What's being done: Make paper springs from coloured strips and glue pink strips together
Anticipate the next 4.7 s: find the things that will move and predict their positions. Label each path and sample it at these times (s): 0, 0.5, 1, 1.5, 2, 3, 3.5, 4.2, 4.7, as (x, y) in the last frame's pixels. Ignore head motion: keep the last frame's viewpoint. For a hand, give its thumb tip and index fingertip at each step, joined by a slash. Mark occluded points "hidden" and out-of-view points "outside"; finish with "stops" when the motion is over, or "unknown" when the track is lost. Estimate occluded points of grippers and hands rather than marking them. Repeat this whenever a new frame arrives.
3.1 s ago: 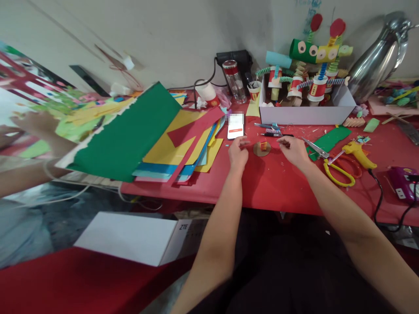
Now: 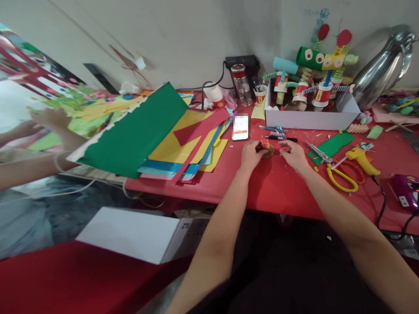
red and yellow paper spring: (265, 144) (266, 155) (266, 144) (267, 143) (263, 138) (274, 135) (277, 140) (274, 137) (268, 143)
left hand: (266, 151)/(265, 146) (263, 149)/(264, 144) (267, 149)/(264, 144) (268, 153)/(264, 146) (263, 136)/(259, 138) (273, 138)/(268, 137) (276, 145)/(272, 137) (275, 144)/(272, 139) (269, 148)/(268, 143)

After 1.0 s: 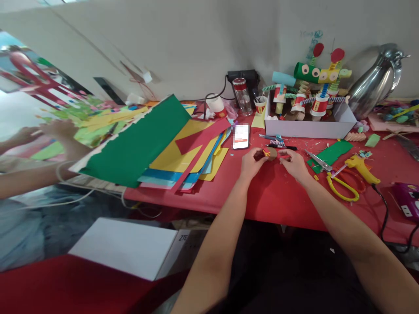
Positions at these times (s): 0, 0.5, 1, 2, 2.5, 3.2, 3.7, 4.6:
red and yellow paper spring: (266, 153) (267, 151) (263, 146) (274, 144) (277, 149) (273, 146) (268, 151) (269, 150)
left hand: (267, 158)/(265, 153) (268, 161)/(264, 154) (263, 144)/(259, 147) (273, 147)/(268, 145) (276, 154)/(272, 147) (275, 152)/(272, 148) (269, 157)/(268, 152) (268, 158)/(265, 148)

